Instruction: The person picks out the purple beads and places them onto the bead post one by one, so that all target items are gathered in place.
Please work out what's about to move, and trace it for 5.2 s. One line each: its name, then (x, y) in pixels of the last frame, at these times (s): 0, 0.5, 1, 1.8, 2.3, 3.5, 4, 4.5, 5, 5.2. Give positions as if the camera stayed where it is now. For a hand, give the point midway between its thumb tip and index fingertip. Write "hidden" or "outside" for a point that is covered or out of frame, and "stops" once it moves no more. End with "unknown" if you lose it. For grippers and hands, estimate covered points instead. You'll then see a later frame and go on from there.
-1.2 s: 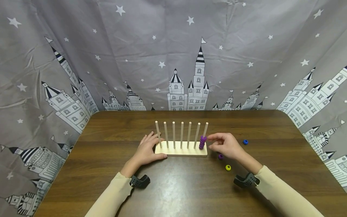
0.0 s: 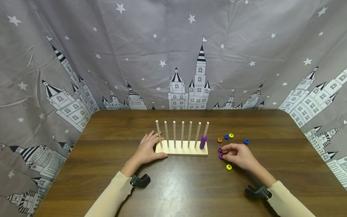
purple bead: (221, 156) (221, 156) (221, 156) (220, 154) (219, 137) (212, 120) (208, 122) (207, 124) (204, 135) (204, 135)
right hand: (215, 153) (213, 155) (213, 156) (213, 153) (211, 139) (203, 122) (200, 123) (200, 126) stops

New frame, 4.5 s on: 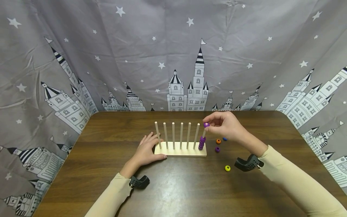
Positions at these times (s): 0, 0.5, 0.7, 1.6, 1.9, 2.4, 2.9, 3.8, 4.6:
purple bead: (206, 125) (203, 136) stops
right hand: (199, 127) (199, 128) (199, 129) (209, 135) (208, 140) (209, 146) (210, 149) (208, 148) (207, 145)

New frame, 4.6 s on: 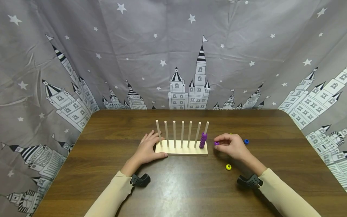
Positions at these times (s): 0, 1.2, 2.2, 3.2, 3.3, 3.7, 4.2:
purple bead: (217, 143) (218, 131) (214, 119) (209, 119) (209, 119) (208, 122) hidden
right hand: (208, 144) (209, 132) (205, 120) (201, 119) (201, 120) (200, 122) unknown

